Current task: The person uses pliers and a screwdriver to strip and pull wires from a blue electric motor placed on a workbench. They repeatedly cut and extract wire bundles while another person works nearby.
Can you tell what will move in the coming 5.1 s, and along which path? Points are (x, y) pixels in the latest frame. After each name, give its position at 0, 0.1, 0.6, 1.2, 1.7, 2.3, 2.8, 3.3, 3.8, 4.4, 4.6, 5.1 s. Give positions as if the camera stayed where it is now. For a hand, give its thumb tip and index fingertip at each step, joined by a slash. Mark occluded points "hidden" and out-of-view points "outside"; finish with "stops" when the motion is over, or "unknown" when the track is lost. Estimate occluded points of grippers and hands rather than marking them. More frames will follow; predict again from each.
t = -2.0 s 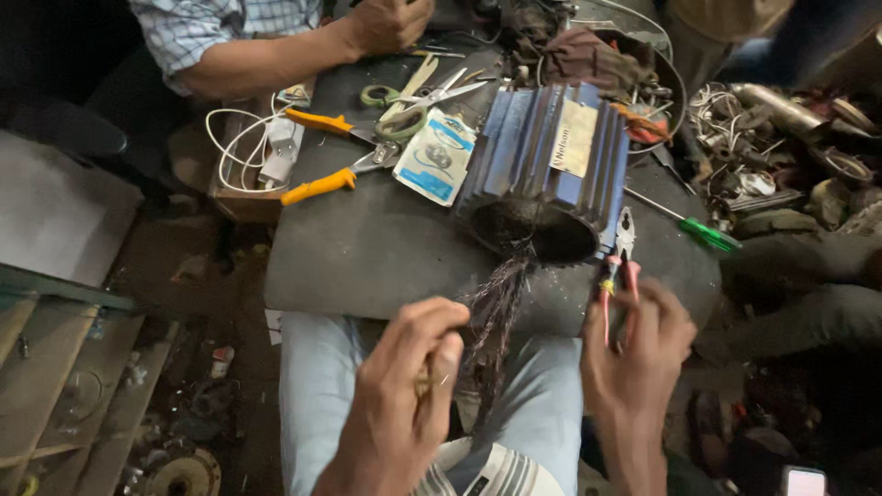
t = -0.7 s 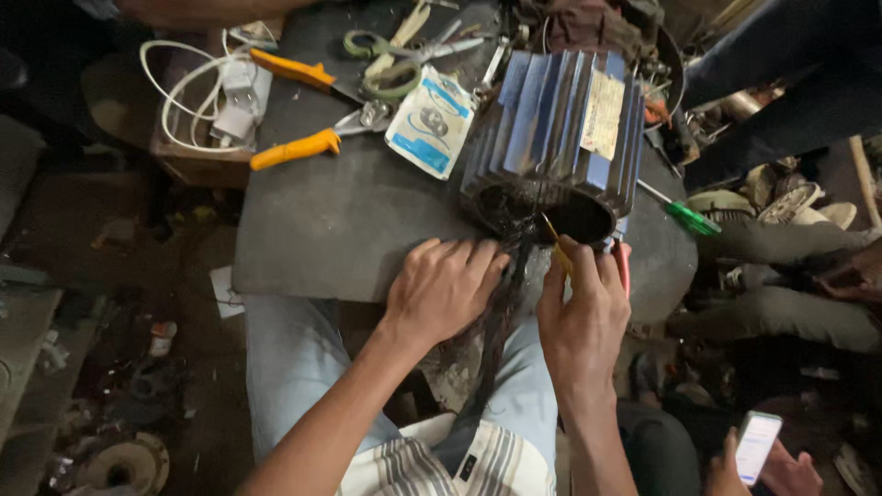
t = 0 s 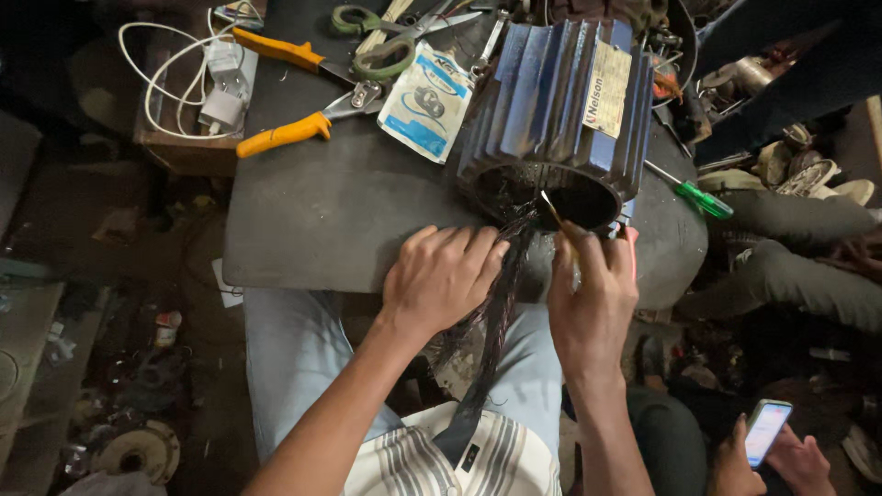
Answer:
small yellow screwdriver: (561, 225) (556, 237) (563, 240) (552, 225) (560, 243) (552, 239) (549, 204) (554, 214) (558, 224) (570, 275) (509, 299) (441, 161)
bundle of dark copper wires: (504, 282) (503, 282) (504, 283) (505, 298) (504, 294) (500, 291) (499, 304) (496, 297) (500, 295) (508, 291) (513, 310) (513, 310)
left hand: (502, 246)/(482, 249) (503, 247)/(483, 249) (502, 246)/(484, 247) (503, 254)/(487, 253) (502, 253)/(485, 254) (507, 257)/(491, 247) (506, 260)/(494, 242) (497, 255)/(490, 237) (495, 261)/(489, 245) (496, 262)/(494, 238) (523, 307)/(526, 271) (466, 160)/(440, 161)
right hand: (562, 245)/(567, 224) (557, 249)/(562, 224) (556, 235)/(562, 221) (547, 252)/(551, 219) (554, 236)/(562, 222) (547, 237)/(556, 220) (548, 222)/(554, 211) (542, 225)/(548, 202) (558, 227)/(572, 219) (560, 279)/(577, 265) (510, 327)/(534, 304) (594, 282)/(638, 256)

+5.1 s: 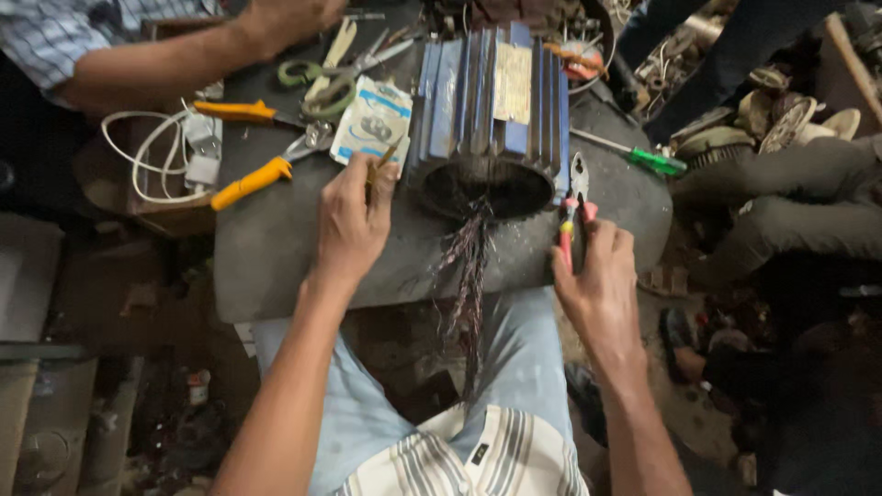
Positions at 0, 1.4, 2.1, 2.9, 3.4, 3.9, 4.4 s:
red-handled pliers: (577, 215) (516, 231) (502, 214) (502, 215) (504, 200) (514, 285) (512, 281)
left hand: (395, 163)/(381, 169) (382, 174)/(372, 178) (383, 175)/(372, 181) (389, 178)/(377, 185) (390, 176)/(378, 183) (398, 179)/(386, 183) (408, 163)/(393, 141)
right hand: (554, 252)/(590, 220) (526, 226)/(512, 225) (525, 273)/(527, 227) (535, 212)/(512, 209) (512, 196)/(495, 176) (529, 331)/(511, 283) (524, 327)/(502, 277)

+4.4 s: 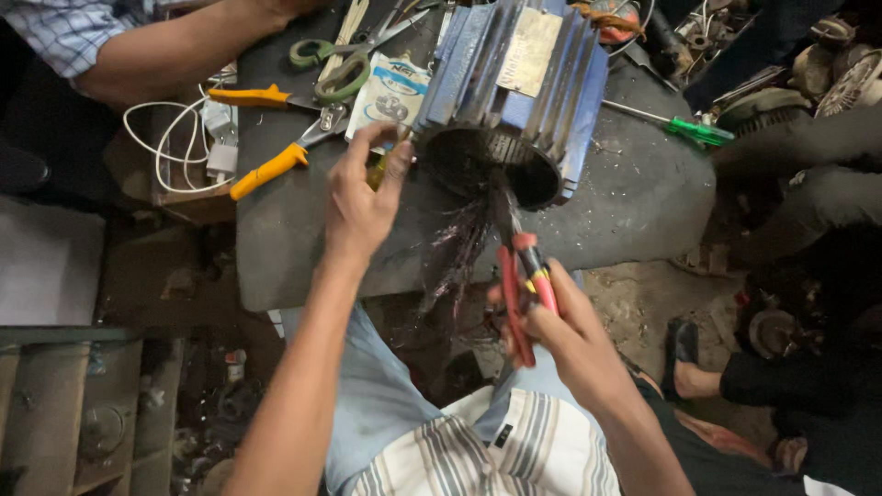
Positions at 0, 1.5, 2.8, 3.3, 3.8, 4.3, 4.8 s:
small yellow screwdriver: (380, 165) hidden hidden hidden (492, 226) (458, 281) (425, 336)
red-handled pliers: (521, 269) (557, 248) (562, 256) (553, 329) (637, 294) (603, 300) (613, 222)
bundle of dark copper wires: (466, 251) (496, 256) (530, 273) (516, 270) (522, 260) stops
right hand: (535, 317)/(512, 265) (583, 252)/(545, 238) (558, 294)/(542, 279) (581, 400)/(558, 334) (644, 348)/(626, 308) (612, 351)/(595, 303) (616, 266)/(623, 259)

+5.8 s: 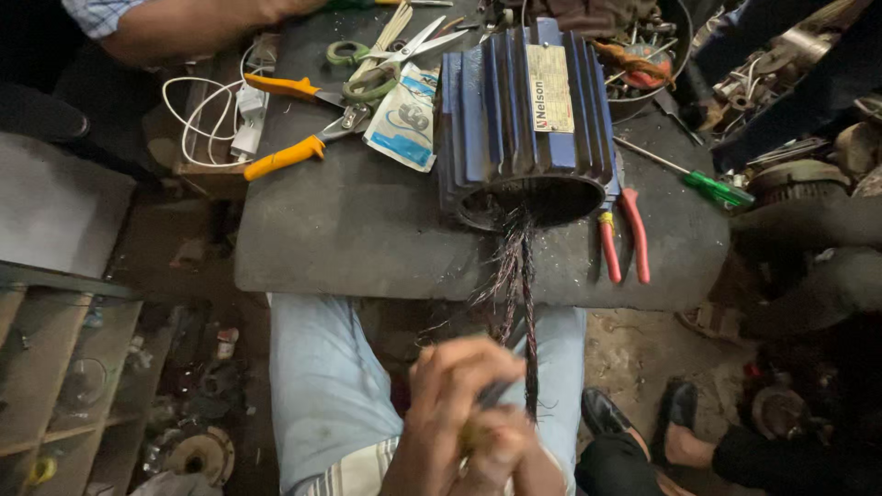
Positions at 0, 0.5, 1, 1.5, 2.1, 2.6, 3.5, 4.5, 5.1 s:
small yellow screwdriver: (471, 435) (582, 338) (569, 238) (551, 226) (548, 225) (548, 227) (535, 192) (544, 220) (544, 195)
left hand: (506, 418)/(506, 367) (538, 278)/(497, 229) (488, 272)/(488, 230) (487, 271)/(486, 229) (487, 274)/(485, 230) (617, 44)/(601, 14) unknown
right hand: (509, 430)/(505, 395) (577, 354)/(585, 337) (570, 239)/(575, 229) (560, 221)/(560, 242) (560, 219)/(551, 246) (556, 228)/(557, 253) (542, 213)/(553, 230) (545, 239)/(556, 218) (558, 214)/(557, 189)

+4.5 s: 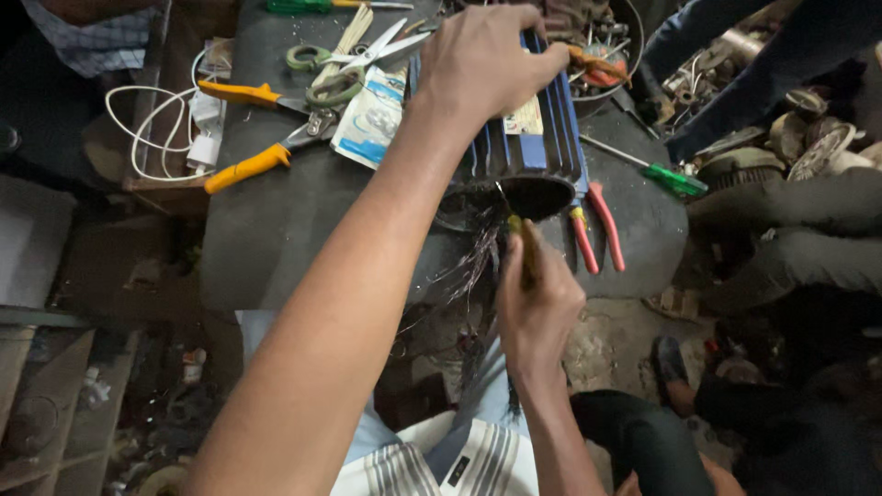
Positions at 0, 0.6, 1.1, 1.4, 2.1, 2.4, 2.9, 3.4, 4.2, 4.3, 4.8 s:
small yellow screwdriver: (515, 223) (519, 199) (522, 217) (517, 193) (515, 201) (512, 190) (505, 197) (499, 204) (528, 201) (519, 199) (575, 222)
right hand: (518, 242)/(527, 220) (530, 218)/(527, 194) (517, 227)/(533, 211) (523, 222)/(518, 190) (516, 206)/(525, 201) (518, 212)/(526, 200) (511, 199)/(516, 203) (504, 208)/(515, 203) (518, 211)/(524, 198) (515, 207)/(520, 201) (495, 196)/(500, 200)

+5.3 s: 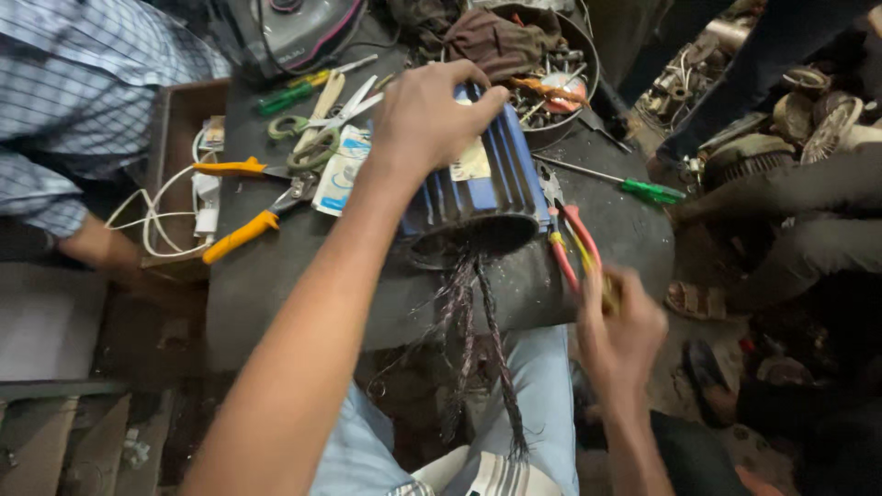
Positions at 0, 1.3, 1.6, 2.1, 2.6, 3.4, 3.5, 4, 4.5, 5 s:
small yellow screwdriver: (590, 267) (543, 159) stops
red-handled pliers: (569, 234) (527, 301) (504, 283) (537, 267) (525, 248) (519, 271) (517, 270) (523, 255) (524, 261) (521, 252)
left hand: (500, 97)/(480, 83) (500, 100)/(478, 80) (500, 96)/(477, 80) (522, 95)/(492, 81) unknown
right hand: (592, 274)/(595, 273) (558, 293)/(537, 285) (531, 285)/(505, 271) (553, 281)/(539, 270) (526, 208)/(531, 181) (544, 262)/(523, 260) (538, 262)/(517, 260) (523, 242)/(531, 266) (526, 226)/(523, 253) (519, 224)/(511, 240)

